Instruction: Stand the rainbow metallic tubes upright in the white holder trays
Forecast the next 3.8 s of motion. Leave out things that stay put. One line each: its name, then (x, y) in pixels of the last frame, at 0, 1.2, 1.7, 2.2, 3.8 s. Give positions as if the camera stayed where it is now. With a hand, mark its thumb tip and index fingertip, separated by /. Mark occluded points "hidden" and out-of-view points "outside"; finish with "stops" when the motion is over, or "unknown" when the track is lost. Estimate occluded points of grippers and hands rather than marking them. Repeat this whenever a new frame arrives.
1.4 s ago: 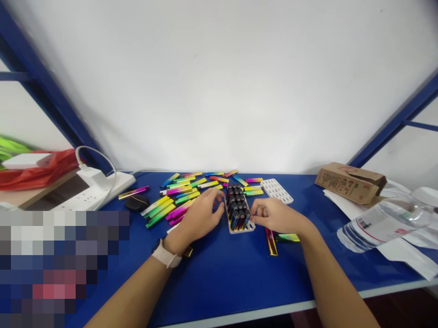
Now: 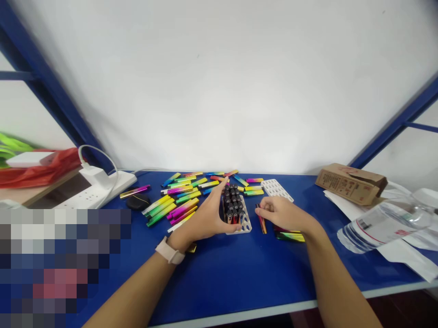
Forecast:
pink-gold metallic tube: (261, 220) (266, 194) (265, 193) hidden hidden
left hand: (242, 228)/(229, 178) (237, 235)/(225, 177) (238, 231)/(224, 175) (236, 226)/(221, 173) (223, 192)/(226, 180)
right hand: (257, 210)/(265, 216) (264, 182)/(265, 199) (264, 181)/(261, 196) unknown

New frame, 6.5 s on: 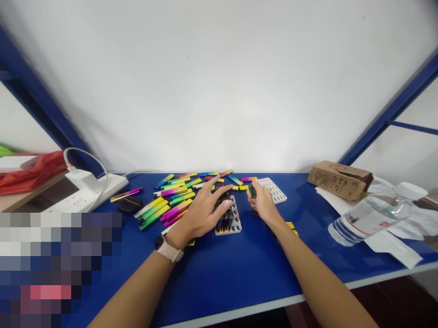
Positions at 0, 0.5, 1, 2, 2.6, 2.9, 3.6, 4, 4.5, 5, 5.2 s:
green-gold metallic tube: hidden (255, 191) (250, 191) (239, 195) (237, 196) (234, 198) hidden hidden hidden hidden hidden
silver-gold metallic tube: (244, 188) (244, 188) (244, 188) (244, 188) (244, 188) (244, 188) (244, 188) (247, 191) (250, 194) (254, 188) (252, 182)
left hand: (229, 202)/(233, 187) (228, 202)/(233, 186) (225, 199)/(229, 183) (211, 192)/(216, 185) (212, 194)/(216, 186) stops

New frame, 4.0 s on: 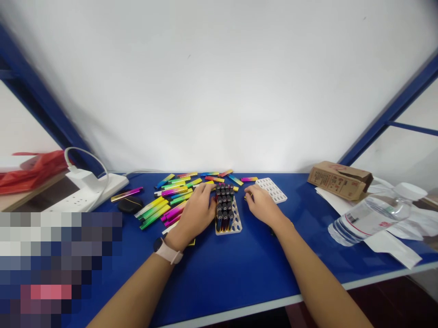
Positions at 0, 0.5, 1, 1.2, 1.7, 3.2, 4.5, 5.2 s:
silver-gold metallic tube: (248, 190) (250, 193) (255, 187) (253, 182) (251, 188) (259, 195) (239, 195) hidden
right hand: (248, 194)/(242, 194) (251, 196)/(253, 191) (251, 188)/(250, 189) (248, 184)/(253, 182) (244, 188)/(246, 188) (248, 185)/(251, 196) (237, 192)/(238, 198) (254, 218)/(258, 213)

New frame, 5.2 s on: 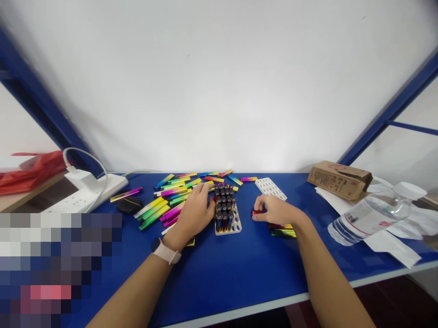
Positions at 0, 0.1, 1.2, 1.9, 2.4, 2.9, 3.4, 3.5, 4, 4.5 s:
red-gold metallic tube: (259, 213) (259, 213) (259, 192) (257, 193) (251, 193) (239, 202) (237, 205) (237, 206) (236, 211) hidden
right hand: (254, 218)/(258, 213) (253, 217)/(257, 212) (257, 180)/(257, 199) (256, 182)/(255, 199) (244, 192)/(247, 199) (237, 199)/(245, 209) (233, 204)/(237, 201) (232, 205)/(237, 202) (237, 218)/(237, 207) (247, 202)/(236, 187)

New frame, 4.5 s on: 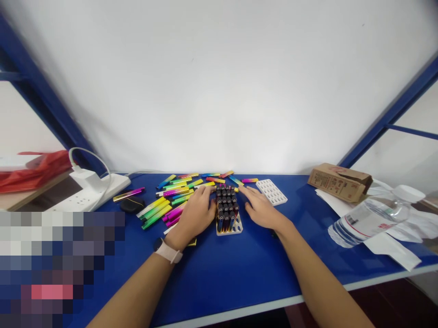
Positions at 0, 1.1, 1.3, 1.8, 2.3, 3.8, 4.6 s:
white holder tray with upright tubes: (228, 211) (228, 211) (227, 212) (222, 203) stops
magenta-gold metallic tube: hidden (248, 203) (247, 216) (242, 211) (250, 199) (236, 204) (234, 210)
right hand: (247, 203)/(237, 188) (243, 209)/(244, 211) (240, 236)/(242, 226) (232, 225)/(245, 219) (247, 189)/(250, 207) (233, 204)/(239, 206) (228, 213)/(241, 213)

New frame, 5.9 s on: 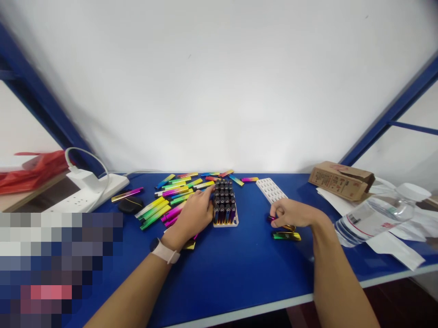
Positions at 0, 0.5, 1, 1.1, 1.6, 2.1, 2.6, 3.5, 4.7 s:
white holder tray with upright tubes: (224, 204) (229, 213) stops
purple-gold metallic tube: (278, 221) (258, 196) (258, 193) (258, 193) (260, 194) (259, 193) (261, 190) (252, 193) (247, 195)
left hand: (212, 201)/(217, 186) (217, 204)/(225, 192) (217, 204)/(224, 193) (218, 204)/(224, 193) (218, 207)/(224, 193) (219, 208)/(225, 193) (219, 207)/(224, 193) (216, 203)/(224, 191) (213, 204)/(214, 197)
right hand: (273, 226)/(275, 220) (256, 190)/(254, 192) (255, 182)/(252, 196) (257, 180)/(255, 199) (255, 188)/(258, 200) (258, 183)/(260, 200) (261, 177)/(256, 194) (251, 185)/(247, 192) (242, 196)/(238, 190)

